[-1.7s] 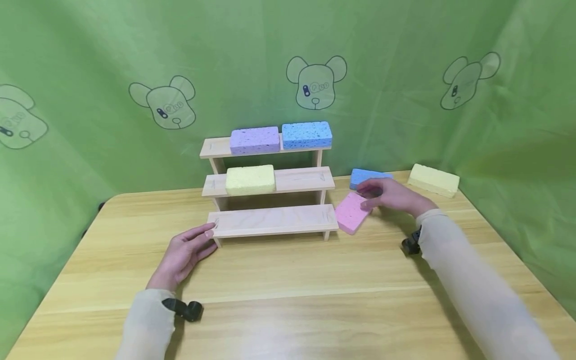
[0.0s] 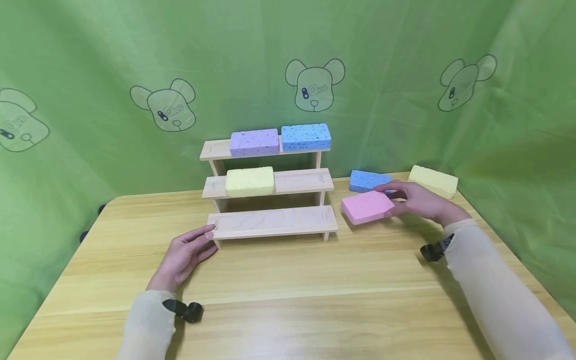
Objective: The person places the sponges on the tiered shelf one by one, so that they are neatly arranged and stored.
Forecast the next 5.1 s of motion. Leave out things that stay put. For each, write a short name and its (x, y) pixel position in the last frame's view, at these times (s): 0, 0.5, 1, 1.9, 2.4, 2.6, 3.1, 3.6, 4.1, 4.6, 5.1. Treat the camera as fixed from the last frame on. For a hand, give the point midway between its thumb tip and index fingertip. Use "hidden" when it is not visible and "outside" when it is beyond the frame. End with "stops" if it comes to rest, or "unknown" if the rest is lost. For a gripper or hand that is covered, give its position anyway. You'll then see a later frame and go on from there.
pink sponge: (367, 207) (373, 201) (377, 198) (377, 191) (372, 184) (371, 181) (363, 179) (355, 176) (348, 178) (338, 178) (328, 179)
right hand: (391, 201) (398, 197) (402, 195) (405, 190) (400, 183) (399, 180) (391, 177) (383, 175) (376, 176) (366, 176) (357, 177)

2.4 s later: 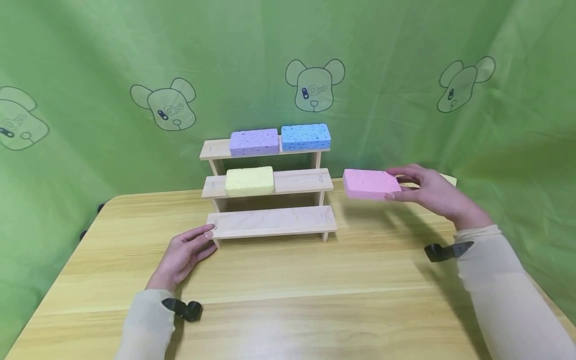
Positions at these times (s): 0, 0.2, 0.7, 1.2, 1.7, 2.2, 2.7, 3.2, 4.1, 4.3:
pink sponge: (372, 184) (370, 181) (362, 179) (354, 176) (347, 178) (337, 179) (328, 179) (319, 178) (307, 176) (307, 176)
right hand: (399, 183) (398, 181) (390, 178) (382, 176) (375, 176) (365, 177) (356, 177) (348, 175) (335, 173) (335, 173)

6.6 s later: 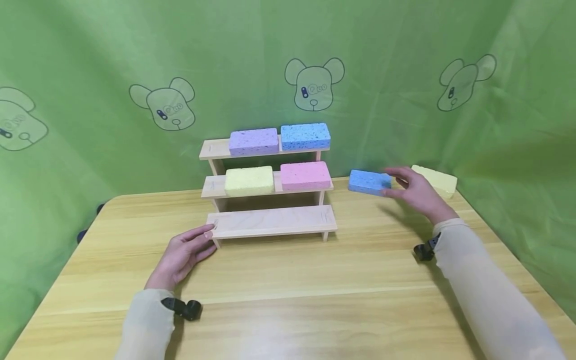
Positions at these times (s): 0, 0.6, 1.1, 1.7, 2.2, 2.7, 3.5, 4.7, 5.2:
blue sponge: (370, 182) (370, 182) (370, 182) (370, 182) (375, 186) (383, 193) (384, 200) (372, 210) (353, 217)
right hand: (396, 181) (398, 180) (397, 181) (396, 184) (403, 187) (412, 194) (417, 200) (407, 208) (390, 213)

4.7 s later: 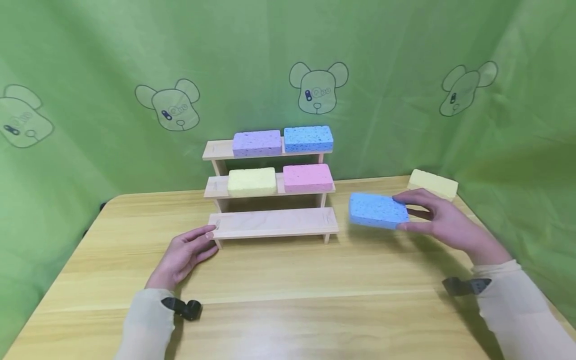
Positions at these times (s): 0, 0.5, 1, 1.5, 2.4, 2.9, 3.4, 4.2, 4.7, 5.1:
blue sponge: (378, 211) (361, 217) (352, 218) (337, 217) (313, 221) (305, 218) (291, 220) (269, 220) (257, 220) (253, 220)
right hand: (409, 211) (391, 216) (381, 217) (366, 216) (343, 219) (335, 216) (320, 217) (298, 217) (287, 217) (282, 217)

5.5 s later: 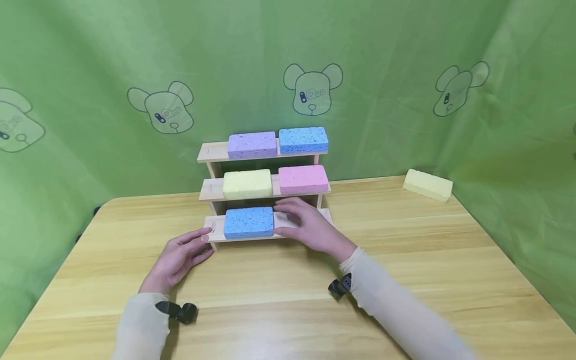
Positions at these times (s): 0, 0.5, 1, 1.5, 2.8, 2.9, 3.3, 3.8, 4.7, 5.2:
right hand: (289, 217) (309, 213) (342, 211) (379, 207) (437, 193) (439, 192) (453, 190) (453, 185) (446, 187) (448, 189)

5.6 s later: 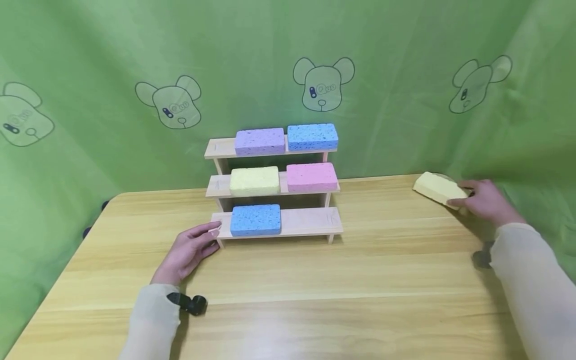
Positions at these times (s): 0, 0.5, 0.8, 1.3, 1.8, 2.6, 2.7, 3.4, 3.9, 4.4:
yellow sponge: (440, 190) (434, 191) (429, 194) (419, 197) (410, 201) (404, 208) (403, 208) (394, 213) (383, 214) (375, 217)
right hand: (463, 192) (457, 194) (451, 195) (444, 198) (436, 203) (430, 209) (429, 209) (419, 213) (409, 214) (402, 216)

